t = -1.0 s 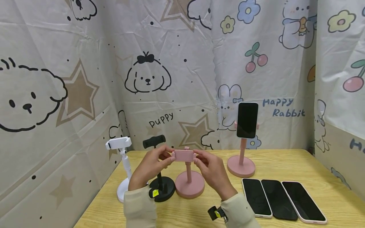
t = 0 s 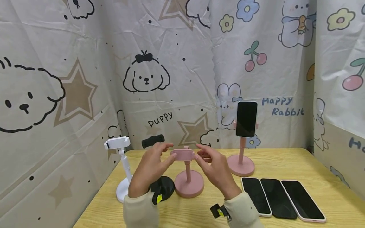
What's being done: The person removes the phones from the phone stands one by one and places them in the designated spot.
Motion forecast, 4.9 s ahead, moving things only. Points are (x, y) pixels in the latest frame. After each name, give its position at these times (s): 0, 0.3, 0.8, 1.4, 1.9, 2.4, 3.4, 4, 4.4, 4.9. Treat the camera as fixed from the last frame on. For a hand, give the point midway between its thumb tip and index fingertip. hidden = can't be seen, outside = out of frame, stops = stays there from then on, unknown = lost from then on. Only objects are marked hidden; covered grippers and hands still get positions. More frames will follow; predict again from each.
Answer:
phone with light blue case: (246, 119) (246, 119) (246, 119) (246, 119) (246, 119) (247, 119) (245, 116) (241, 117) (239, 119) (236, 130)
tall pink phone stand: (241, 153) (241, 153) (241, 153) (241, 153) (241, 153) (244, 150) (244, 148) (240, 153) (237, 159) (234, 175)
left hand: (172, 148) (185, 142) (222, 143) (226, 126) (227, 117) (229, 116) (228, 114) (223, 113) (219, 116) (213, 127)
right hand: (191, 150) (201, 144) (232, 132) (251, 129) (253, 124) (248, 122) (246, 119) (243, 120) (243, 123) (241, 135)

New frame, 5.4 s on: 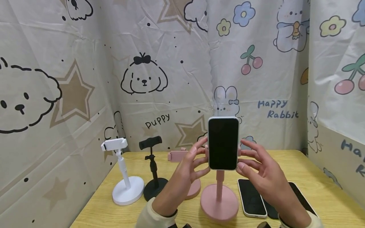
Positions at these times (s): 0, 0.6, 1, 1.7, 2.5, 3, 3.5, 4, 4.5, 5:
phone with light blue case: (223, 143) (217, 156) (218, 159) stops
tall pink phone stand: (220, 186) (214, 196) (213, 198) stops
left hand: (199, 139) (193, 151) (195, 154) (196, 156) (198, 161) (196, 161) (198, 163) (197, 165) stops
right hand: (233, 150) (225, 163) (224, 164) (223, 167) (222, 163) (215, 154) (212, 150) stops

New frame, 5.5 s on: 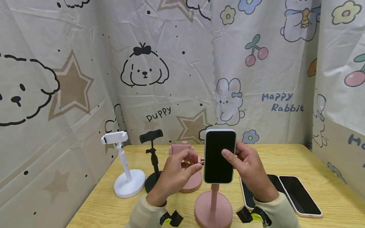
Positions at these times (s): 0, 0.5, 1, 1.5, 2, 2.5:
phone with light blue case: (220, 156) (221, 159) (221, 156) (221, 162) (238, 158) (289, 143)
right hand: (217, 145) (219, 148) (223, 145) (224, 151) (239, 144) (287, 129)

